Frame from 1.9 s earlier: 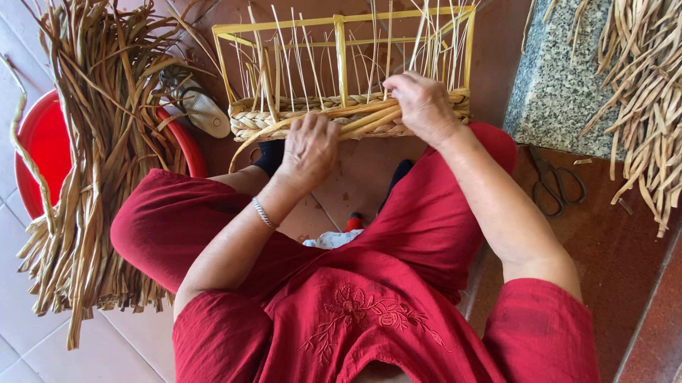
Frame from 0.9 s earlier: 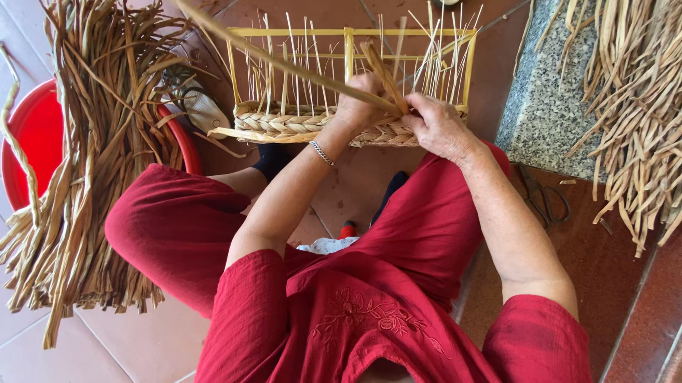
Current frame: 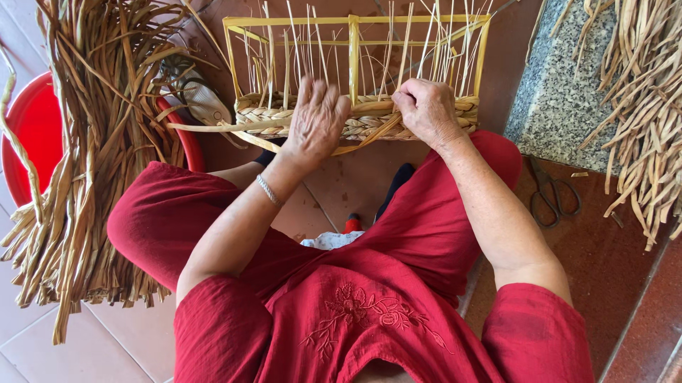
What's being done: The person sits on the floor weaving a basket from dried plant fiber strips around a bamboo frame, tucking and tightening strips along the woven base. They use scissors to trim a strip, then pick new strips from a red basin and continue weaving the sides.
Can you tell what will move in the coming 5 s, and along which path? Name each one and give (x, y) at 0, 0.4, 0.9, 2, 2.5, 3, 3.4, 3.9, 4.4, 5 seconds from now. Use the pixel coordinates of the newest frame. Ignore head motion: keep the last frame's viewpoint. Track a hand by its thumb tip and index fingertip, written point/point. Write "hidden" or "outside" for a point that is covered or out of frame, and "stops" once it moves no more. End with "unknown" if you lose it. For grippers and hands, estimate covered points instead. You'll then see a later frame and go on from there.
partly woven basket with yellow frame: (355, 85) (356, 85) (352, 71) (361, 62) (370, 42) (368, 33) (357, 35) (370, 71) (369, 79) (366, 77)
left hand: (343, 113)/(340, 101) (342, 118)/(342, 100) (317, 88)/(306, 79) (356, 32)/(370, 44) (333, 61)/(331, 24) (298, 81)/(292, 72) (168, 48)/(147, 55) (332, 143)/(314, 100) (326, 111)/(331, 93) (362, 75)/(369, 69)
right hand: (395, 93)/(400, 99) (395, 85)/(385, 79) (379, 93)/(373, 82) (390, 63)/(385, 58) (389, 52)/(384, 47) (380, 30)/(387, 30) (377, 30)/(383, 29) (394, 80)/(390, 76) (374, 107)/(370, 91) (375, 72)/(378, 62)

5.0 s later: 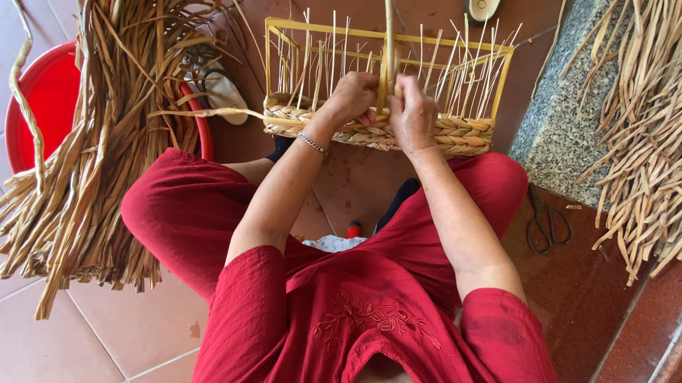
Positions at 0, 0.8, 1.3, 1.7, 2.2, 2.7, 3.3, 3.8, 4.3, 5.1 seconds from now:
left hand: (378, 91)/(385, 87) (355, 97)/(352, 78) (363, 103)/(361, 100) (327, 108)/(324, 99) (282, 102)/(283, 96) (300, 127)/(293, 127) (360, 93)/(350, 95) (344, 104)/(354, 106) (336, 112)/(337, 79) (251, 107)/(246, 96)
right hand: (390, 90)/(395, 82) (394, 92)/(394, 63) (372, 88)/(385, 92) (373, 83)/(385, 69) (369, 98)/(385, 70) (370, 103)/(366, 88) (374, 103)/(374, 96) (372, 98)/(369, 95) (367, 106)/(361, 102) (507, 100)/(522, 88)

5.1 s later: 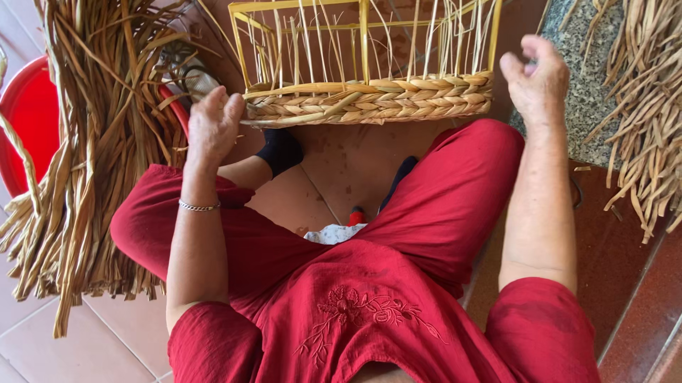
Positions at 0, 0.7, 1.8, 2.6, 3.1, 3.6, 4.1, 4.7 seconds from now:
partly woven basket with yellow frame: (365, 69) (437, 22) outside stops
black scissors: (575, 191) hidden hidden (483, 194) (506, 176) (340, 79) (68, 162) outside
red plastic basin: (91, 133) (91, 133) (91, 133) (91, 133) (91, 133) (91, 133) (89, 154) (109, 280)
large bundle of dried fiber strips: (96, 154) (96, 154) (96, 154) (96, 154) (96, 154) (96, 154) (89, 148) (87, 242)
left hand: (233, 101)/(226, 89) (329, 4)/outside (35, 277)/(35, 268) (146, 239)/(150, 233) (39, 215)/(42, 206) (210, 128)/(223, 130) (172, 181)/(187, 173) (85, 194)/(75, 175)
right hand: (501, 58)/(516, 43) (555, 32)/(572, 8) (530, 188)/(539, 166) (490, 192)/(515, 180) (498, 172)/(516, 157) (413, 78)/(434, 49) (263, 106)/(260, 68) (207, 121)/(199, 92)

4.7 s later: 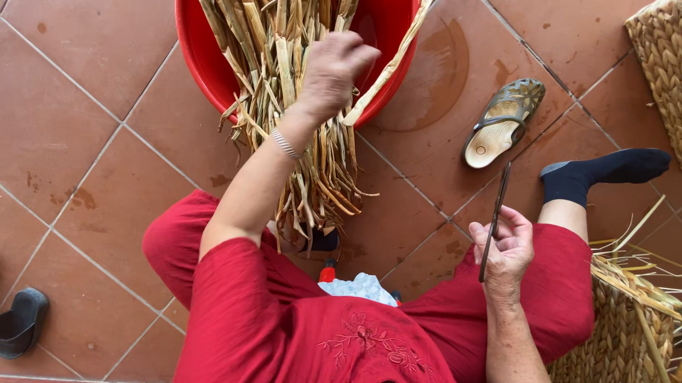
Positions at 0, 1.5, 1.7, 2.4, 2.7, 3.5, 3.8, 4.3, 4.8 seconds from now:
black scissors: (494, 223) (495, 216) (486, 210) (466, 217) (433, 243) (350, 267) (338, 267) (400, 257) (396, 278)
large bundle of dried fiber strips: (293, 96) (148, 79) (180, 162) stops
handful of dried fiber strips: (386, 69) (245, 193) (256, 188) (285, 178) (315, 180) (307, 247) (281, 240) (341, 244) (360, 252)
left hand: (341, 61)/(365, 51) (188, 127)/(185, 126) (241, 120)/(233, 115) (296, 157)/(296, 148) (337, 166)/(343, 148) (305, 232)/(306, 211) (295, 204)/(301, 193) (354, 212)/(363, 197) (380, 228)/(383, 220)
right hand: (474, 228)/(501, 210) (476, 224)/(502, 209) (468, 218)/(491, 201) (454, 216)/(471, 199) (430, 230)/(426, 217) (336, 276)/(342, 249) (323, 274)/(328, 247) (397, 256)/(391, 220) (381, 288)/(393, 231)

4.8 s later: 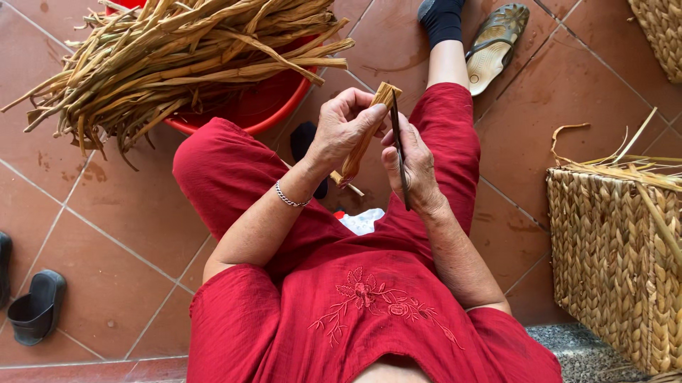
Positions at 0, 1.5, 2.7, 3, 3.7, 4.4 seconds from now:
black scissors: (400, 149) (400, 147) (405, 133) (400, 132) (397, 133) (406, 143)
handful of dried fiber strips: (362, 133) (286, 86) (364, 107) (359, 106) (359, 108) (116, 114)
left hand: (379, 107)/(381, 104) outside (388, 91)/(391, 94) (382, 90)/(386, 91) (380, 98)/(384, 100) outside
right hand: (386, 150)/(392, 110) (393, 134)/(386, 138) (394, 127)/(394, 106) (390, 128)/(387, 107) (387, 134)/(390, 107) (408, 124)/(393, 137)

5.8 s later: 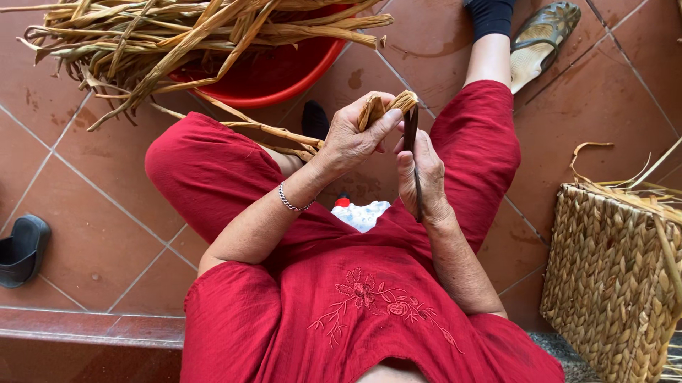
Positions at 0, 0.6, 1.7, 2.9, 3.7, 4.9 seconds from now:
black scissors: (412, 157) (409, 156) (416, 141) (408, 136) (393, 129) (377, 118)
handful of dried fiber strips: (368, 119) (368, 123) (310, 29) (362, 94) (340, 103) (327, 103)
left hand: (396, 114)/(398, 105) (394, 119)/(396, 118) outside (396, 84)/(395, 84) (378, 85)/(383, 83) (361, 79)/(365, 76)
right hand: (402, 152)/(400, 123) (400, 151)/(398, 136) (413, 125)/(401, 131) (398, 124)/(400, 97) (382, 113)/(385, 106) (363, 101)/(372, 89)

